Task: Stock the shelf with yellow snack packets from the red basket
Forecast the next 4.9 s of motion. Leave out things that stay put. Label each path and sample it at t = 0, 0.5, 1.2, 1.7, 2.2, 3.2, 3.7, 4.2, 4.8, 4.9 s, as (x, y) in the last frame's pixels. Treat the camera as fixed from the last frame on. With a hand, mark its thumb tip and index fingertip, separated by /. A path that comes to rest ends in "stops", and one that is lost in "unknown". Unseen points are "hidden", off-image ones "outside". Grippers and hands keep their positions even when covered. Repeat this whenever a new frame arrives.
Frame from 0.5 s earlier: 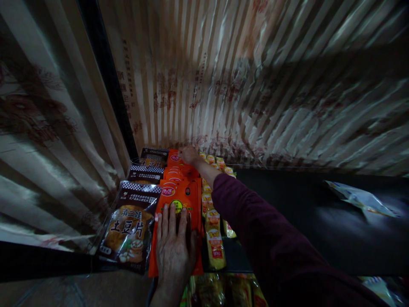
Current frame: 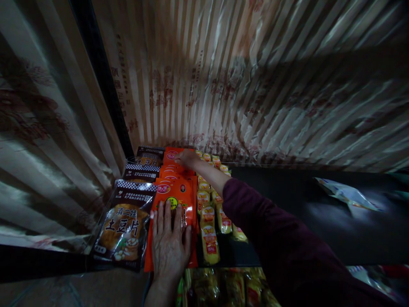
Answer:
left hand: (184, 226)/(180, 206) (186, 225)/(181, 204) (176, 181)/(174, 171) (165, 162)/(165, 164) unknown

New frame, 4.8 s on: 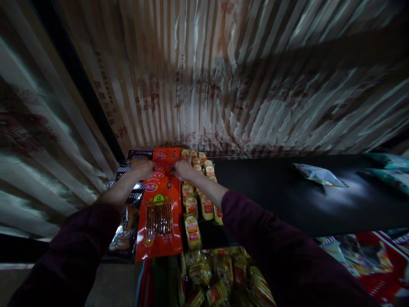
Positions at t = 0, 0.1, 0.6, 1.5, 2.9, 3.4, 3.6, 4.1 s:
stack of orange snack packets: (159, 210) (159, 210) (159, 211) (160, 212) (160, 206) (162, 200) stops
left hand: (153, 172)/(155, 172) (152, 171)/(154, 172) (156, 173)/(158, 174) (156, 175)/(155, 177) (167, 218)/(166, 200) (162, 207)/(164, 191) stops
right hand: (171, 173)/(172, 172) (172, 172)/(173, 172) (173, 169)/(172, 169) (172, 177)/(172, 176) (170, 186)/(165, 180) (155, 215)/(165, 194) (156, 209)/(166, 192) (156, 203)/(167, 188)

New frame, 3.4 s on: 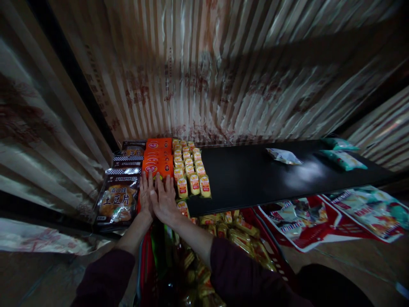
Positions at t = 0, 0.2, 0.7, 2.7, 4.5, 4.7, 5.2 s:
left hand: (158, 187)/(158, 174) (159, 187)/(158, 174) (157, 187)/(157, 174) (157, 183)/(157, 172) (215, 287)/(214, 262) (213, 277)/(208, 254) (212, 267)/(203, 245)
right hand: (152, 192)/(159, 175) (153, 187)/(161, 174) (152, 183)/(161, 171) (157, 174)/(165, 165) (220, 271)/(210, 257) (226, 265)/(216, 248) (223, 259)/(213, 241)

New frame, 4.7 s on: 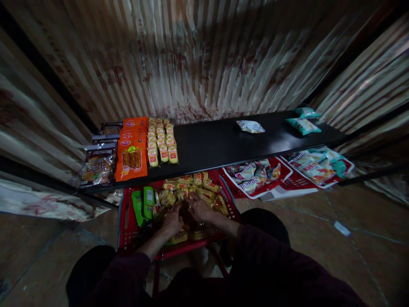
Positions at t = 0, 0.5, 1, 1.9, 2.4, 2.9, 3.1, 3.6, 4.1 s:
left hand: (180, 219)/(180, 207) (181, 214)/(178, 202) (177, 214)/(177, 202) stops
right hand: (190, 210)/(185, 201) (189, 208)/(184, 198) (187, 211)/(181, 199) (181, 208)/(179, 202) (181, 208)/(181, 206) (180, 209)/(183, 207) (179, 208)/(180, 207) (180, 205)/(182, 206) (181, 198)/(177, 192)

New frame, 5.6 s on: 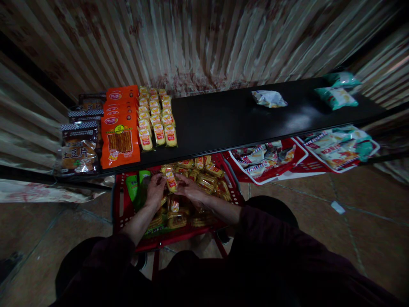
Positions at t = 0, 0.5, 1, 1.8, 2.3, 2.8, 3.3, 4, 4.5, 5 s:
yellow snack packet: (171, 182) (172, 180) (170, 180) (170, 186) (168, 186) (169, 186) (171, 182) (173, 179) (170, 171) (148, 147)
left hand: (167, 176)/(164, 175) (170, 182)/(168, 178) (173, 182)/(171, 179) (165, 177)/(166, 176) (163, 180)/(164, 178) (164, 180)/(165, 181) (167, 178)/(168, 179) (173, 189)/(170, 177) (168, 181)/(165, 168) (147, 156)/(144, 145)
right hand: (174, 190)/(172, 175) (174, 188)/(172, 173) (176, 185)/(170, 175) (173, 186)/(170, 175) (173, 188)/(167, 178) (175, 189)/(168, 184) (170, 192)/(170, 181) (175, 183)/(171, 184) (172, 178)/(168, 174) (151, 155)/(150, 144)

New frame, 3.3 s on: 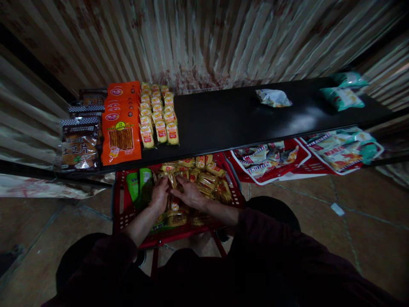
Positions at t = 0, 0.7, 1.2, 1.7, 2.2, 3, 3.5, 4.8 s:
yellow snack packet: (172, 181) (174, 177) (171, 170) (150, 144) (147, 141) stops
left hand: (168, 176)/(169, 178) (174, 187)/(171, 176) (169, 180)/(166, 167) (149, 154)/(145, 143) (149, 153)/(145, 141) (145, 151)/(141, 139) stops
right hand: (171, 190)/(171, 179) (176, 182)/(172, 182) (173, 177)/(170, 172) (153, 153)/(151, 141) (152, 149)/(151, 139) stops

